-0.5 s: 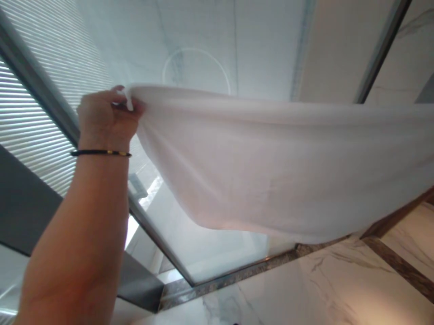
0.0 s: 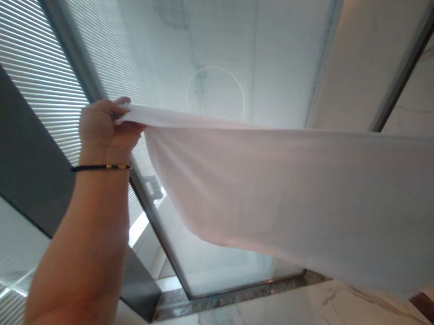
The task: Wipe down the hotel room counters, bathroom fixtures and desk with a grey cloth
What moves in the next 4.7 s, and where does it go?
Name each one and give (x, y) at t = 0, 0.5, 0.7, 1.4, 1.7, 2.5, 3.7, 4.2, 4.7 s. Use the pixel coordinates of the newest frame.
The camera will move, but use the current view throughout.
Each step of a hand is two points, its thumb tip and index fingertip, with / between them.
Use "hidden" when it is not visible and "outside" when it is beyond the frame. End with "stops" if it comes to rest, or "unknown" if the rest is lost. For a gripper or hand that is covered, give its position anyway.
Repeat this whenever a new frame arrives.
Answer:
large white towel: (295, 194) (301, 256) (306, 266) (268, 232) (262, 248) (248, 202) (249, 209) (263, 203) (257, 197)
left hand: (134, 101)/(128, 99) (287, 189)/(303, 183) (290, 204)/(303, 198) (246, 187)/(247, 181) (224, 224)/(223, 221) (241, 189)/(237, 192) (217, 202)/(216, 203) (221, 185)/(221, 190) (220, 178)/(216, 186)

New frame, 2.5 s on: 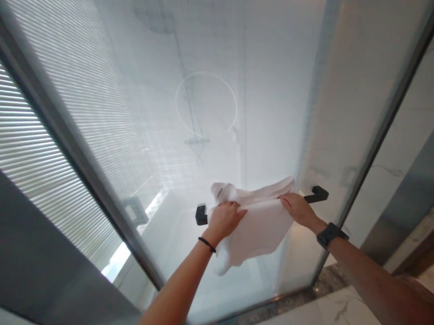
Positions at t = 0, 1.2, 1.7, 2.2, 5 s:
large white towel: (252, 224) (254, 233) (271, 227) (263, 217) hidden
left hand: (244, 208)/(239, 211) (216, 229)/(215, 228) (219, 207)/(220, 213) (217, 198)/(213, 208) unknown
right hand: (281, 198)/(279, 201) (301, 210)/(298, 214) (308, 190)/(310, 198) (302, 186)/(305, 193) outside

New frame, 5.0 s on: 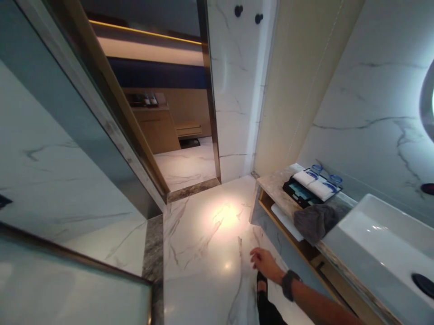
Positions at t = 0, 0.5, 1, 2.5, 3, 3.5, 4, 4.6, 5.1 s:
small white washcloth: (321, 189) (321, 189) (297, 166) (268, 182) (271, 163) (297, 113) (299, 111) (276, 156) (271, 181)
right hand: (250, 254)/(249, 256) (320, 182)/(324, 182) (296, 168)/(297, 165) (272, 188)/(271, 187) (284, 162)/(284, 165) (316, 107)/(321, 104) (327, 95)/(333, 97) (275, 162)/(275, 163) (272, 187)/(272, 191)

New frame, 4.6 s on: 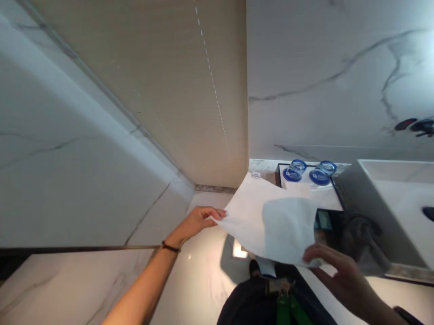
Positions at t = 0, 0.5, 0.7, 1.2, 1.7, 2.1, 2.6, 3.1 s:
small white washcloth: (271, 219) (270, 234) (271, 234) (273, 236) (274, 231) (274, 234) (274, 240) (258, 232)
left hand: (219, 223)/(218, 222) (241, 227)/(239, 227) (243, 222)/(244, 222) (254, 208)/(260, 204) (249, 202)/(252, 204) (245, 229)/(246, 230) (247, 219)/(254, 214) (248, 269)/(252, 259)
right hand: (311, 267)/(307, 265) (296, 260)/(295, 260) (297, 254)/(296, 253) (298, 236)/(299, 236) (308, 238)/(304, 236) (309, 255)/(301, 250) (302, 247)/(302, 240) (275, 204)/(270, 197)

